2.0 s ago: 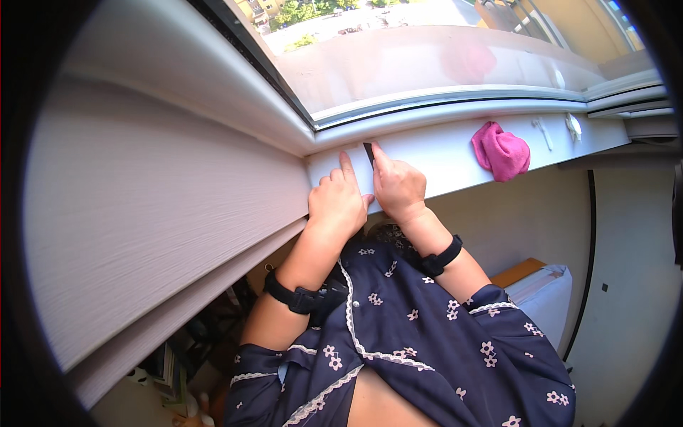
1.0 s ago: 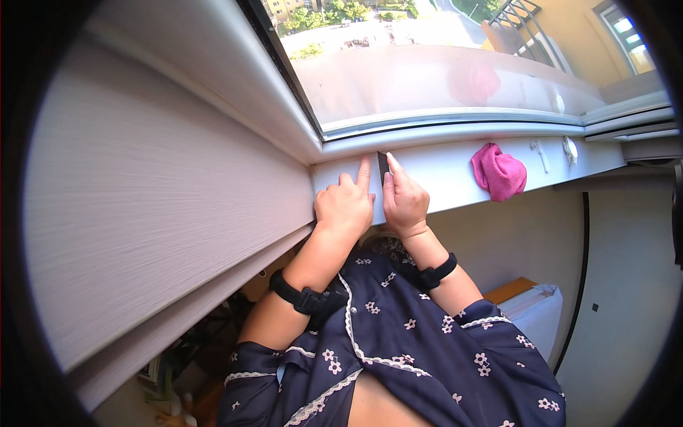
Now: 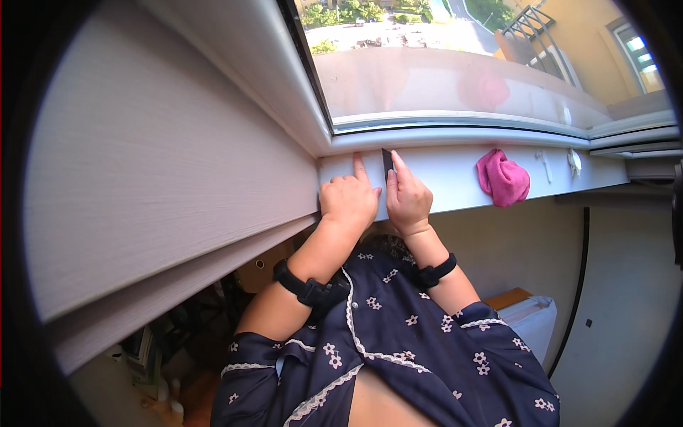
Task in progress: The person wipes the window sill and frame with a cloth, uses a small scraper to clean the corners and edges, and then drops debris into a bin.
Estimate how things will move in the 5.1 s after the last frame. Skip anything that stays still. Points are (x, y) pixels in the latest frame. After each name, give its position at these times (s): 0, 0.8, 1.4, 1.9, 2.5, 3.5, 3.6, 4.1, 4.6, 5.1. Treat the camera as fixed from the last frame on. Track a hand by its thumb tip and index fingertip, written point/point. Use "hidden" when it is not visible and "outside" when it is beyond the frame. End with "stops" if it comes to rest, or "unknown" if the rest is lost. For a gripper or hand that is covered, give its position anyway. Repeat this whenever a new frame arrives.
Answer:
small black scraper: (387, 161) (368, 164) (361, 168) (380, 165) (375, 162) (367, 164) (369, 163) (366, 161) (369, 164) (360, 164)
left hand: (376, 192)/(353, 156) (356, 204)/(343, 167) (344, 206)/(336, 190) (343, 209)/(335, 200) (344, 213)/(336, 204) (344, 221)/(337, 212) stops
right hand: (392, 172)/(394, 153) (376, 178)/(377, 157) (374, 183)/(373, 161) (385, 182)/(385, 161) (380, 176)/(381, 158) (372, 178)/(374, 157) (373, 177)/(375, 157) (371, 177)/(375, 156) (371, 178)/(375, 158) (366, 179)/(368, 158)

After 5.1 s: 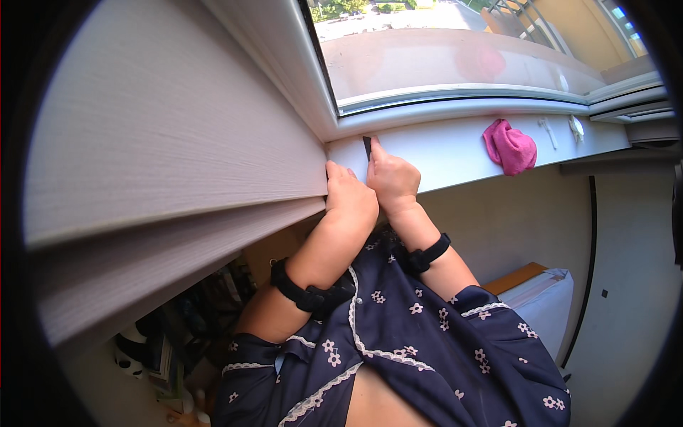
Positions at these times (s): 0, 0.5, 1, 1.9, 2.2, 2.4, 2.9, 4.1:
small black scraper: (367, 146) (358, 148) (360, 149) (350, 148) (349, 150) (342, 151) (339, 153) (335, 154)
left hand: (358, 205)/(350, 194) (357, 205)/(348, 194) (357, 207)/(348, 193) (357, 219)/(349, 216) stops
right hand: (375, 160)/(375, 140) (369, 160)/(367, 141) (365, 161)/(365, 142) (360, 159)/(356, 143) (359, 163)/(357, 144) (356, 165)/(351, 142) (352, 164)/(345, 145) (348, 161)/(339, 144)

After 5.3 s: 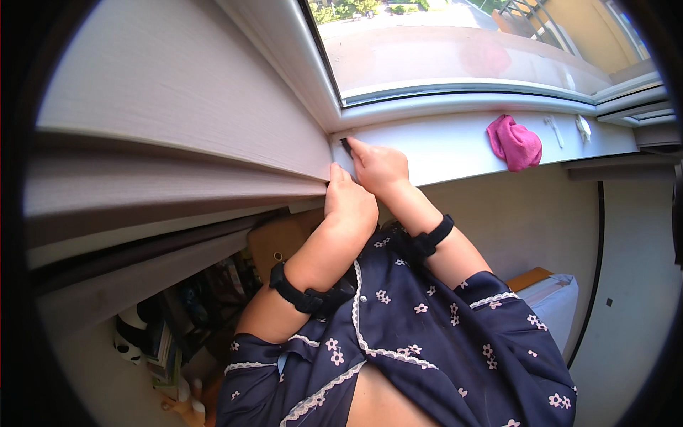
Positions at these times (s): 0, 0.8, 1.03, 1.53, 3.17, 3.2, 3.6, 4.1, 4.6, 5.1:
small black scraper: (346, 146) (362, 139) (363, 137) (350, 143) (367, 132) (369, 134) (376, 135) (368, 137) (361, 140) (362, 137)
left hand: (359, 210)/(350, 202) (359, 211)/(350, 205) (359, 211)/(351, 208) (358, 210)/(351, 208) outside (348, 416)/(320, 418) (363, 197)/(361, 179) (365, 211)/(359, 210) stops
right hand: (357, 152)/(351, 139) (369, 152)/(366, 134) (375, 150)/(370, 131) (367, 151)/(360, 135) (377, 151)/(374, 127) (378, 150)/(375, 127) (381, 151)/(378, 130) (384, 150)/(383, 127) (369, 154)/(366, 135) (374, 152)/(370, 132)

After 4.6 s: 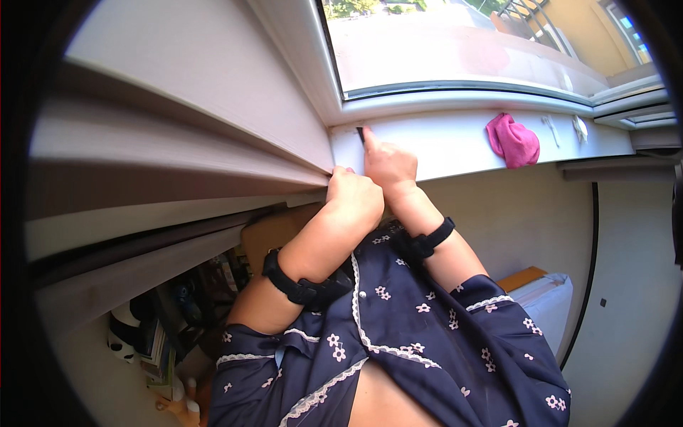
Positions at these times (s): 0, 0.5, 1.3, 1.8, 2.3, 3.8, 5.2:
small black scraper: (361, 135) (362, 132) (354, 136) (355, 136) (360, 133) hidden (404, 158)
left hand: (363, 208)/(357, 207) (364, 209)/(357, 206) (362, 212)/(355, 209) (363, 211)/(356, 205) (366, 211)/(356, 206) (365, 212)/(357, 209) (398, 176)/(386, 136)

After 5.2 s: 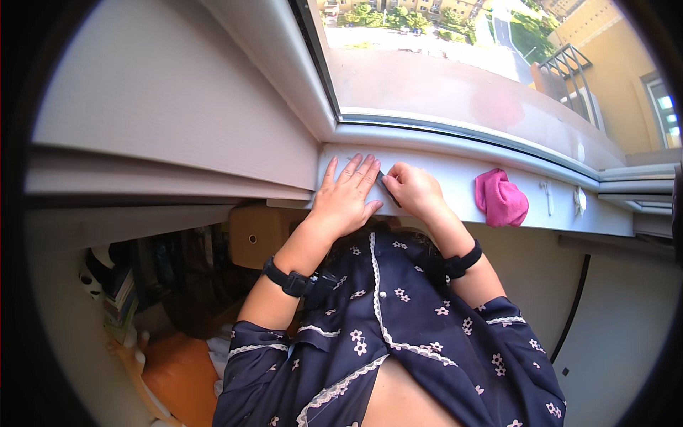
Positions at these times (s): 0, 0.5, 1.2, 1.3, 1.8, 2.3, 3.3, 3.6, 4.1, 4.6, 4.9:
small black scraper: (388, 188) (412, 186) (414, 189) (413, 189) (413, 190) (414, 191) (331, 154) (333, 156) (329, 160) (334, 154) (330, 160)
left hand: (377, 203)/(375, 163) (372, 171)/(335, 146) (371, 175)/(341, 154) (368, 165)/(335, 146) (381, 179)/(357, 157) (364, 170)/(337, 153) (346, 192)/(342, 181) (346, 194)/(344, 189) stops
right hand: (387, 178)/(393, 179) (413, 179)/(415, 183) (416, 182)/(418, 184) (415, 184)/(417, 185) (416, 186)/(418, 185) (417, 186)/(420, 187) (342, 162)/(338, 147) (344, 165)/(336, 151) (347, 172)/(333, 150) (347, 168)/(334, 150) (349, 173)/(334, 151)

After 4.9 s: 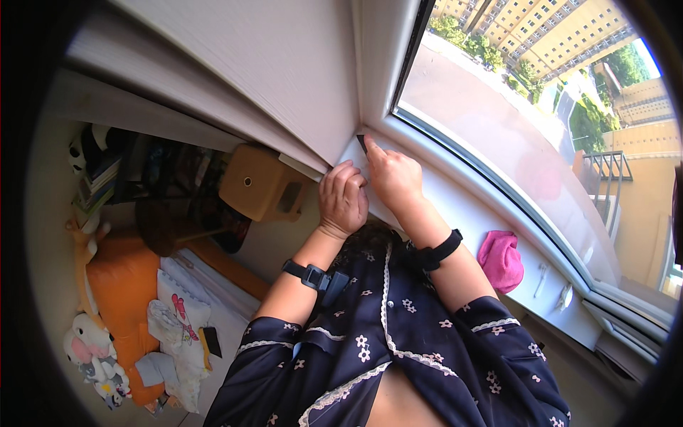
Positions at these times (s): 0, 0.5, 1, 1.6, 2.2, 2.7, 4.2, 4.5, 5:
right hand: (374, 165)/(370, 137) (377, 162)/(376, 133) (375, 160)/(372, 133) (376, 156)/(375, 133) (375, 151)/(377, 136) stops

